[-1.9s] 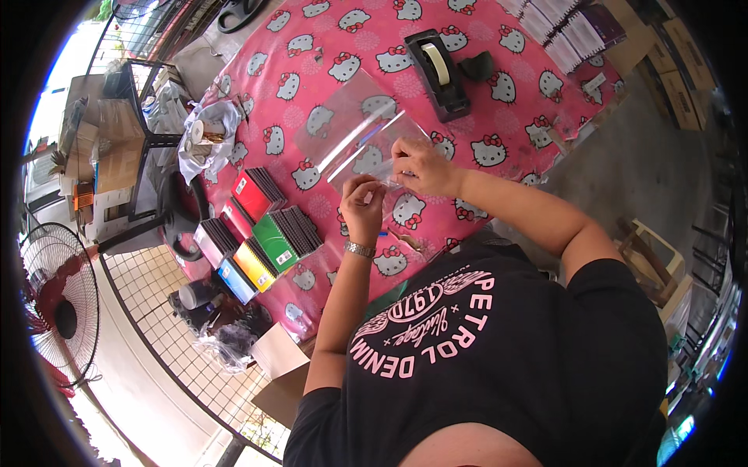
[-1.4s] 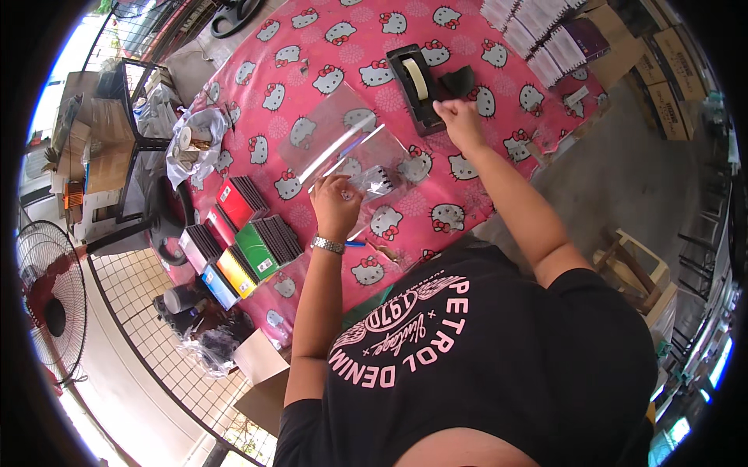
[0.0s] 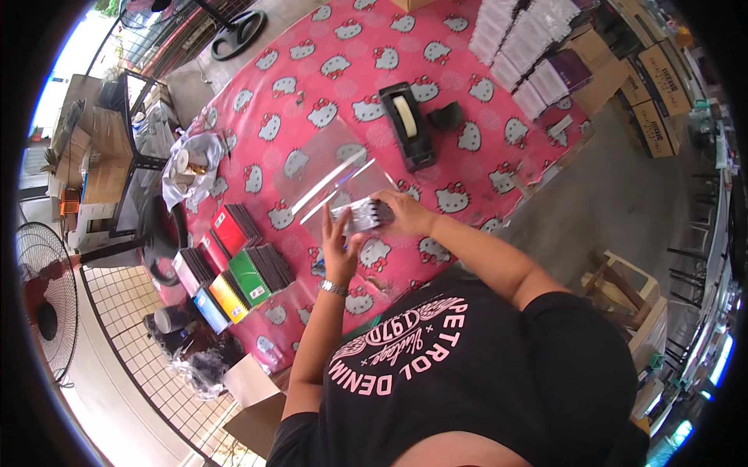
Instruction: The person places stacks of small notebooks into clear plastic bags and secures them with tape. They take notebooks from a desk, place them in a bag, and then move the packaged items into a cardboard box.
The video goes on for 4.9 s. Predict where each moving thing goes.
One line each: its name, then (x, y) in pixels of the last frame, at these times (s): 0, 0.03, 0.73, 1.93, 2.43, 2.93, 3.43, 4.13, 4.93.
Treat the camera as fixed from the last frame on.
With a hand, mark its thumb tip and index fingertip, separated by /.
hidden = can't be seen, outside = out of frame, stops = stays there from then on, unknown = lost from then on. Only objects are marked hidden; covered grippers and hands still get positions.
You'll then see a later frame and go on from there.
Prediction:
plastic-wrapped notebook bundle with purple cover: (363, 215) (364, 207) (576, 62) (573, 69) stops
stack of assorted-color spiral notebooks: hidden hidden hidden (193, 265) (195, 263) (179, 270) (210, 324) (270, 344) (312, 348)
left hand: (362, 233)/(344, 208) (359, 230)/(341, 206) (315, 247)/(318, 237) (201, 274)/(190, 275) (204, 273)/(192, 273) (186, 277)/(190, 270) (213, 336)/(213, 319) (261, 350)/(263, 338) (302, 362)/(307, 337)
right hand: (380, 227)/(375, 192) (382, 223)/(378, 187) (597, 68)/(595, 76) (213, 243)/(217, 236) (238, 217)/(250, 198) (185, 274)/(191, 254) (245, 274)/(233, 240) (227, 284)/(218, 267) (212, 294)/(212, 281)

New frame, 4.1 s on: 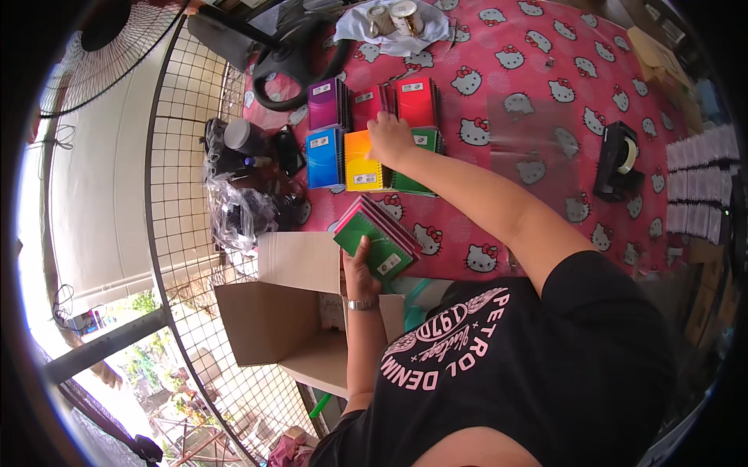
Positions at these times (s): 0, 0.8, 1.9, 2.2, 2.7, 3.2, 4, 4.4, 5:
stack of assorted-color spiral notebooks: (376, 239) (422, 274) (547, 185) (539, 187) (552, 165) (536, 151) (544, 149) stops
clear plastic wrapping sheet: (538, 158) (538, 158) (538, 158) (538, 158) (538, 158) (538, 158) (526, 182) (500, 201) (539, 165)
left hand: (356, 238)/(363, 227) (399, 280)/(410, 258) (530, 203)/(528, 166) (526, 206)/(521, 168) (517, 182)/(522, 156) (517, 142)/(512, 130) (486, 161)/(478, 151) (466, 207)/(462, 203) (495, 150)/(491, 150)
right hand: (367, 147)/(373, 124) (334, 144)/(343, 132) (538, 207)/(553, 165) (529, 204)/(545, 172) (556, 175)/(563, 152) (551, 153)/(554, 156) (524, 202)/(530, 190) (511, 209)/(512, 205) (575, 161)/(575, 151)

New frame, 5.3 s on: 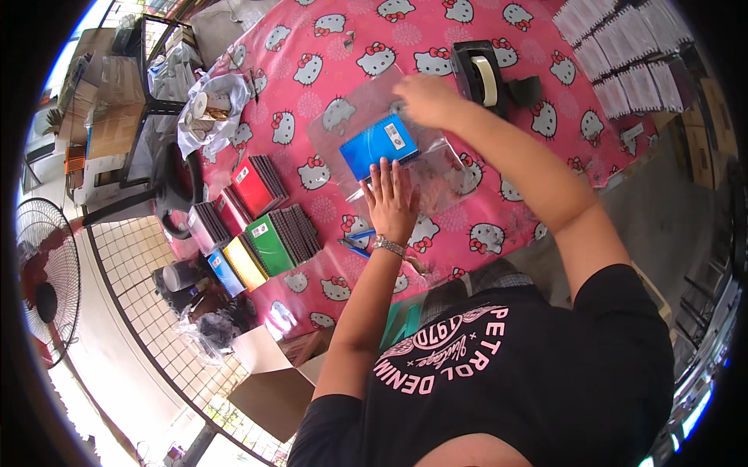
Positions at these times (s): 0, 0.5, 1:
left hand: (416, 191)/(394, 161) (422, 184)/(396, 156) (367, 151)/(357, 133)
right hand: (401, 105)/(401, 94) (359, 106)/(360, 103) (377, 141)/(361, 131)

